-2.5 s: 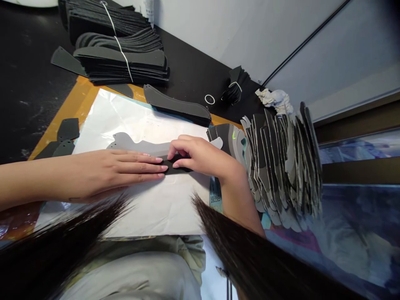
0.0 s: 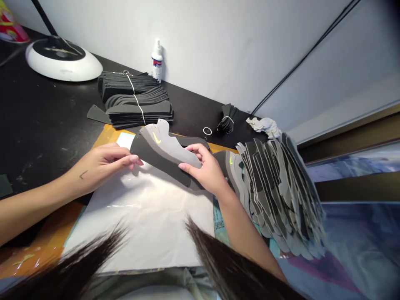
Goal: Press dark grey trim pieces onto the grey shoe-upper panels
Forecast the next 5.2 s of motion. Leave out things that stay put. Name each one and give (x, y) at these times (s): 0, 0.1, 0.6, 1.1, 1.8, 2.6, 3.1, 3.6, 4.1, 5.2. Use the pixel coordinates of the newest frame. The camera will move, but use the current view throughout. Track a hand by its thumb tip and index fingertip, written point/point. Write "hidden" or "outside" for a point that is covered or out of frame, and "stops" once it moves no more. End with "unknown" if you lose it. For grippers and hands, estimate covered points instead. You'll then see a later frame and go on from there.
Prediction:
grey shoe-upper panel with dark trim attached: (170, 155) (169, 157) (163, 155) (161, 156) (147, 136) (125, 142) (127, 145) (128, 148) (131, 148) (140, 147)
left hand: (139, 160)/(135, 169) (140, 159)/(132, 172) (132, 155)/(125, 168) (117, 140)/(128, 165) (107, 133)/(123, 143) (136, 152)/(154, 163) (138, 157)/(154, 169) (141, 160)/(152, 174) (140, 159)/(154, 173) (133, 155)/(146, 164)
right hand: (179, 166)/(185, 153) (177, 166)/(182, 154) (175, 166)/(179, 153) (174, 167)/(177, 153) (173, 166)/(181, 141) (168, 166)/(159, 159) (162, 167)/(162, 162) (161, 168)/(167, 169) (163, 170)/(169, 172) (144, 182)/(148, 189)

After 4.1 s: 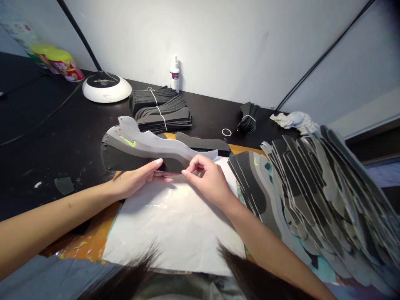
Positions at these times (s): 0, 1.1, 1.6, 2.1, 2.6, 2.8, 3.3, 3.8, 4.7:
grey shoe-upper panel with dark trim attached: (156, 152) (164, 150) (179, 164) (183, 157) (241, 177) (251, 182) (245, 171) (237, 226) (247, 191)
left hand: (164, 161)/(177, 174) (159, 158)/(170, 166) unknown
right hand: (186, 171)/(191, 173) (169, 182)/(172, 189) (181, 175)/(184, 195) (199, 161)/(192, 183) (262, 151)/(256, 144) (269, 169)/(270, 154) (248, 182)/(258, 164) (275, 210)/(232, 210) (248, 201)/(256, 175)

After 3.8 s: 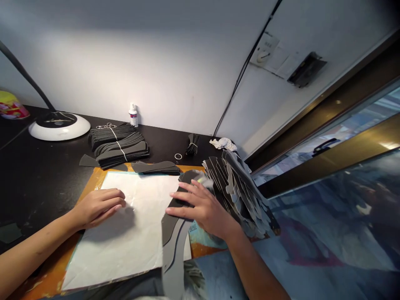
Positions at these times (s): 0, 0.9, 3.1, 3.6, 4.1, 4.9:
grey shoe-upper panel with dark trim attached: (178, 223) (193, 199) (204, 205) stops
grey shoe-upper panel with white edge: hidden hidden hidden (141, 216) (163, 209) (151, 211)
right hand: (190, 206)/(168, 212) (191, 206)/(194, 187) unknown

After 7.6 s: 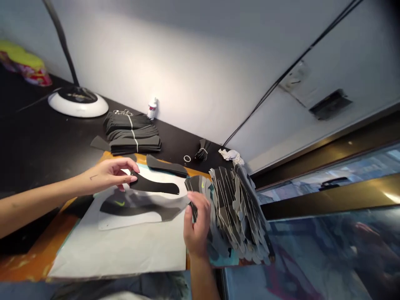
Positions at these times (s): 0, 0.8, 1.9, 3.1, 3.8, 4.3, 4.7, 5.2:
dark grey curved trim piece: (153, 185) (140, 214) (132, 219) stops
left hand: (138, 177)/(136, 172) (121, 209)/(124, 207) (106, 220)/(113, 216) (105, 220)/(113, 216) (105, 219)/(113, 216) (109, 213)/(112, 217) (113, 206)/(112, 208) (107, 208)/(105, 210)
right hand: (190, 208)/(186, 196) (149, 208)/(149, 209) (138, 215)/(139, 218) stops

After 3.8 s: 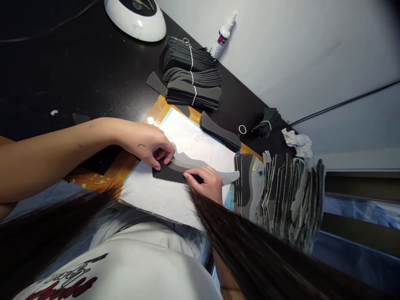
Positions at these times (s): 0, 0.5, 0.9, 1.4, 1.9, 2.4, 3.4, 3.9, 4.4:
left hand: (157, 167)/(163, 167) (161, 163)/(163, 167) (167, 158)/(164, 158) (159, 157)/(157, 158) (158, 162)/(158, 158) (156, 160)/(155, 157) (176, 218)/(179, 183) (166, 213)/(163, 173) (164, 197)/(174, 165)

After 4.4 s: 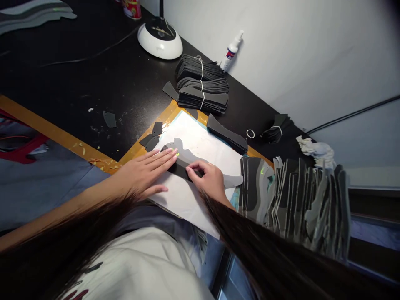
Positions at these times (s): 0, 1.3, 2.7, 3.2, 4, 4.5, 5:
dark grey curved trim piece: (182, 169) (187, 168) (184, 176) stops
left hand: (166, 185)/(178, 156) (170, 177)/(178, 161) (168, 181)/(183, 167) (169, 182)/(179, 166) (169, 177)/(178, 171) (170, 179)/(179, 174) (169, 179)/(180, 175)
right hand: (187, 168)/(187, 170) (201, 163)/(198, 159) (184, 175)/(184, 175) (185, 179)/(189, 174) (186, 180)/(187, 180) stops

